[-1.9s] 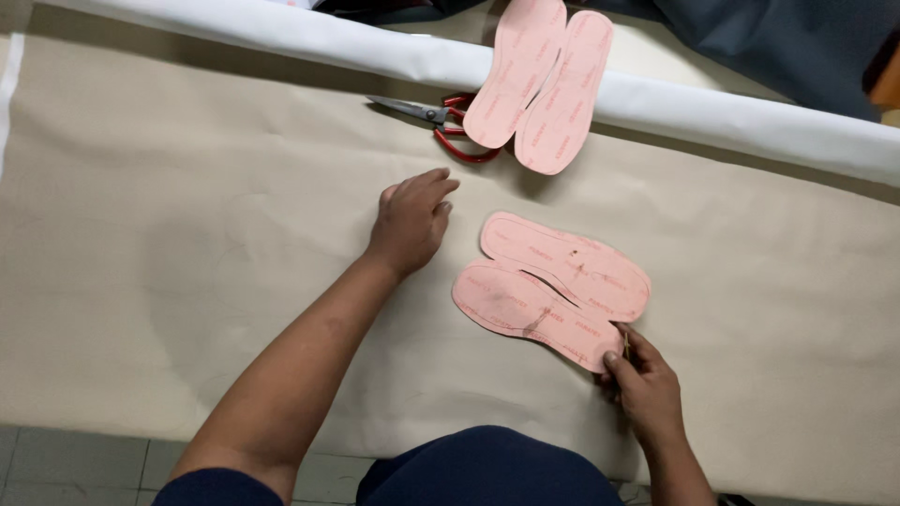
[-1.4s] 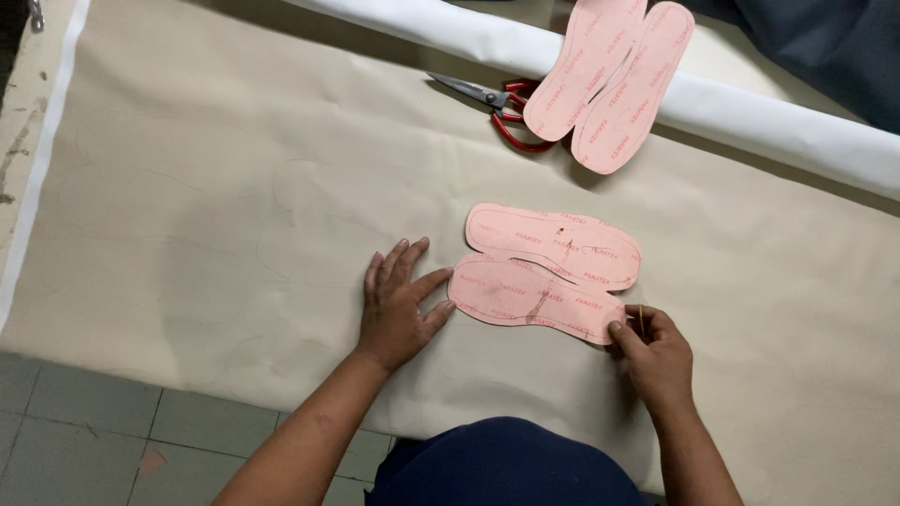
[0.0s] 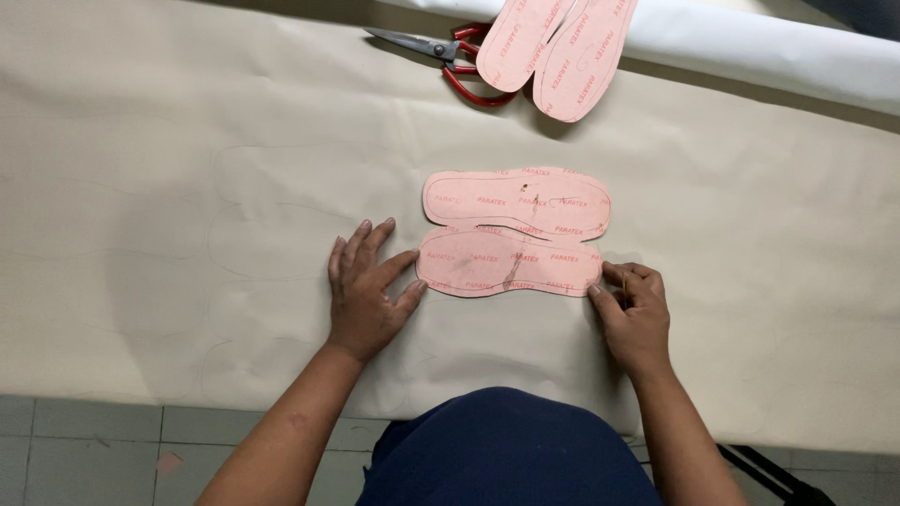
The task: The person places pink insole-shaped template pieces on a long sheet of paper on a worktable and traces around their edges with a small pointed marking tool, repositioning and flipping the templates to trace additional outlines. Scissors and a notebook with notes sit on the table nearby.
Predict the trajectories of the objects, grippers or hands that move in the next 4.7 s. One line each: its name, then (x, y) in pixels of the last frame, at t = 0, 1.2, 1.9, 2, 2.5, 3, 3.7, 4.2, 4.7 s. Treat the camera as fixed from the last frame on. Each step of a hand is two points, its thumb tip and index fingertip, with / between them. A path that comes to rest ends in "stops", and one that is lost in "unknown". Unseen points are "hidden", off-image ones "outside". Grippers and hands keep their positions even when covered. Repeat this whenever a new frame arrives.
small thin yellow marking tool: (623, 287) (626, 282) (609, 272) (571, 246) hidden hidden (464, 162) (644, 208) (628, 272)
left hand: (421, 287)/(416, 257) (419, 280)/(416, 259) (504, 309)/(509, 270) (504, 316)/(510, 273) (529, 322)/(535, 308) (528, 310)/(531, 291) (522, 311)/(520, 277) (527, 330)/(520, 280) (525, 325)/(519, 286)
right hand: (594, 289)/(603, 266) (594, 286)/(604, 264) (589, 265)/(593, 254) (567, 256)/(564, 247) (464, 291)/(465, 286) (439, 236)/(437, 228) (467, 158)/(469, 155) (631, 207)/(632, 203) (617, 269)/(618, 264)

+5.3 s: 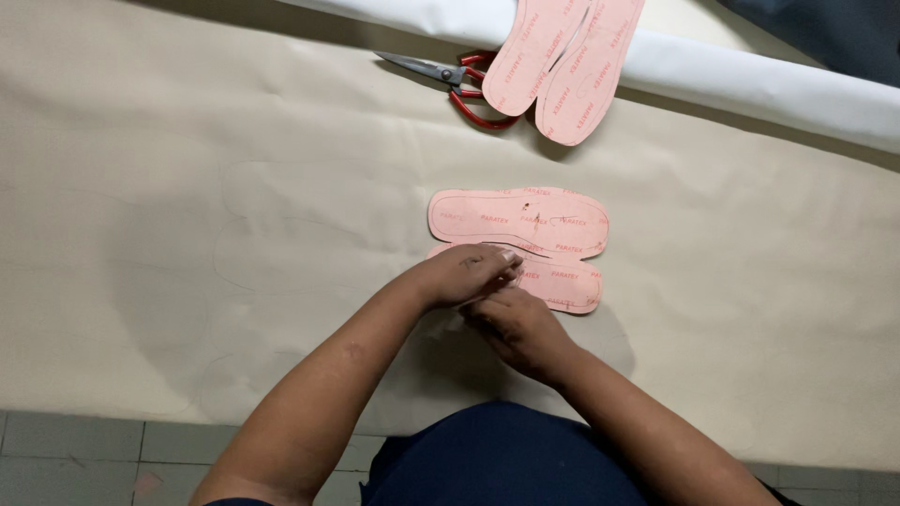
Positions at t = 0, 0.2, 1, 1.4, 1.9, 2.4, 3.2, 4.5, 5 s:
pink double-insole template with dark marks: (517, 250) (517, 251) (515, 246) (514, 248) (540, 264) (729, 295) (675, 263) stops
small thin yellow marking tool: hidden hidden (534, 252) (629, 267) (724, 319) (804, 363) (781, 308) (764, 328) (761, 325)
left hand: (509, 255)/(516, 274) (501, 266)/(514, 268) (505, 298)/(513, 283) (499, 298)/(513, 279) (491, 287)/(495, 251) (481, 269)/(475, 237) (578, 310)/(567, 283) (589, 318)/(584, 294) (589, 315)/(583, 297)
right hand: (478, 323)/(469, 313) (483, 323)/(477, 314) (537, 256)/(537, 249) (613, 272)/(600, 268) (606, 310)/(605, 310) (779, 359)/(779, 361) (753, 314)/(754, 302) (746, 323)/(750, 299) (741, 322)/(748, 302)

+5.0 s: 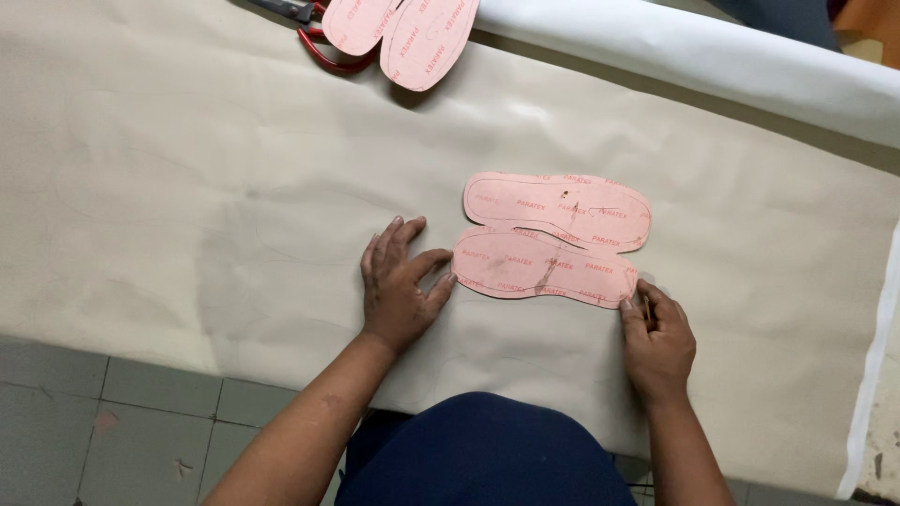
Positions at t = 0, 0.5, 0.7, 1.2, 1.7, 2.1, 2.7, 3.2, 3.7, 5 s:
small thin yellow marking tool: (648, 309) (649, 312) (648, 313) (646, 315) (647, 313) (644, 308) (495, 237) (489, 206) (484, 176) (652, 306)
left hand: (452, 278)/(448, 259) (451, 280)/(448, 254) (451, 282)/(449, 257) (450, 283)/(450, 261) (451, 281)/(449, 259) (473, 286)/(484, 273) (524, 309)/(530, 271) (530, 297)/(532, 278) (526, 281)/(537, 254) (531, 273)/(555, 265)
right hand: (626, 304)/(641, 285) (627, 305)/(640, 285) (627, 307)/(640, 286) (627, 306)/(640, 285) (627, 307)/(640, 285) (625, 300)/(638, 280) (487, 241)/(489, 236) (485, 211)/(493, 210) (474, 180)/(479, 174) (648, 302)/(651, 299)

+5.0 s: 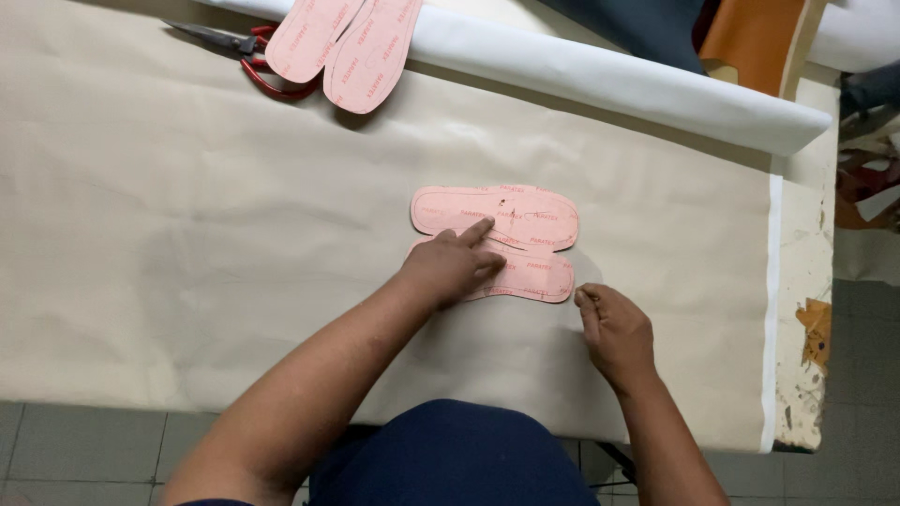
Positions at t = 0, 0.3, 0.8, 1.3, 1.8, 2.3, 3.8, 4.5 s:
pink double-insole template with dark marks: (494, 243) (494, 244) (495, 245) (498, 242) (497, 241) (491, 238) (473, 244) (473, 244)
small thin yellow marking tool: (585, 297) (509, 294) (472, 302) (426, 283) (440, 234) (488, 232) (727, 383) (724, 386)
left hand: (477, 277)/(498, 268) (447, 285)/(491, 257) (461, 274)/(483, 258) (489, 320)/(498, 304) (481, 303)/(481, 296) (475, 302)/(481, 265) (424, 300)/(422, 258) (410, 303)/(411, 268)
right hand: (581, 293)/(583, 291) (507, 299)/(508, 290) (464, 299)/(462, 294) (419, 285)/(420, 284) (433, 230)/(434, 227) (489, 225)/(488, 225) (722, 377)/(729, 373) (721, 385)/(730, 379)

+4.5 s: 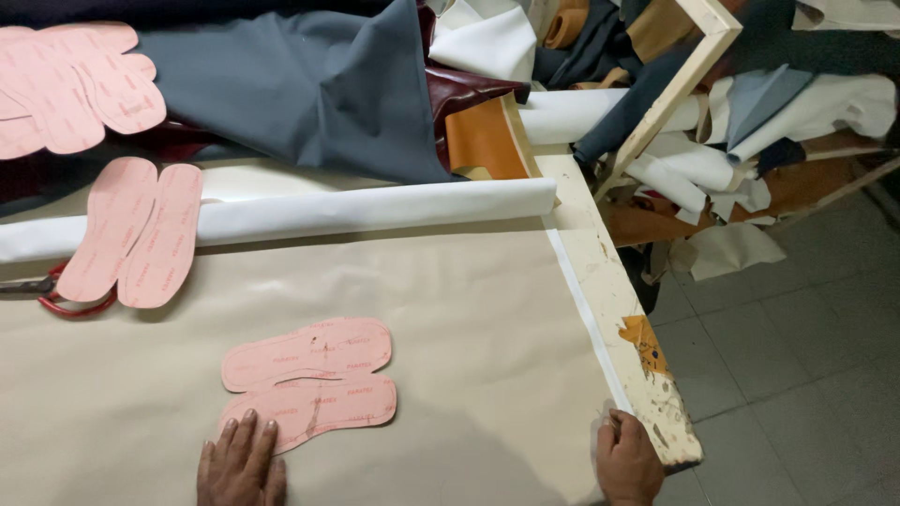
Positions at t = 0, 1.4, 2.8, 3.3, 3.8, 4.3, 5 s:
pink double-insole template with dark marks: (308, 382) (427, 341) (474, 344) stops
small thin yellow marking tool: (613, 423) hidden (561, 366) (563, 362) (560, 363) (564, 369) (565, 368)
left hand: (279, 462)/(270, 425) (407, 450)/(381, 405) (404, 414)/(389, 403) (407, 412)/(395, 391) (411, 410)/(402, 387) stops
right hand: (609, 423)/(617, 414) (502, 335)/(504, 334) (547, 365)/(547, 361) stops

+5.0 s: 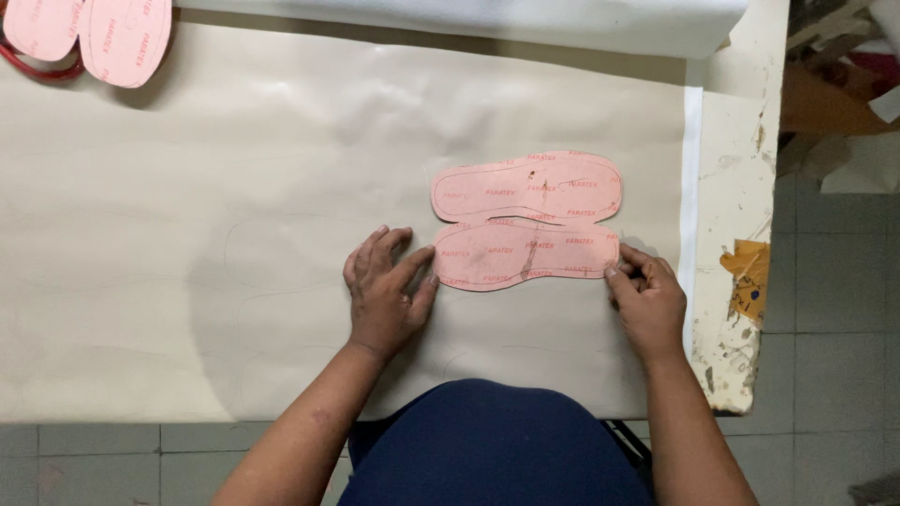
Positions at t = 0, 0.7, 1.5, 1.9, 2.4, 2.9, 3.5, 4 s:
small thin yellow marking tool: (634, 273) (628, 267) (628, 265) (554, 216) (434, 239) (445, 200) (459, 153) (646, 162)
left hand: (434, 279)/(430, 252) (432, 278)/(414, 256) (475, 288)/(489, 268) (513, 304)/(521, 263) (520, 302)/(528, 288) (516, 283)/(520, 271) (500, 256)/(526, 224) (522, 252)/(537, 224)
right hand: (609, 269)/(617, 249) (608, 266)/(617, 246) (609, 267)/(619, 247) (554, 227)/(547, 222) (427, 255)/(432, 247) (457, 215)/(455, 209) (447, 158)/(449, 152) (629, 161)/(628, 157)

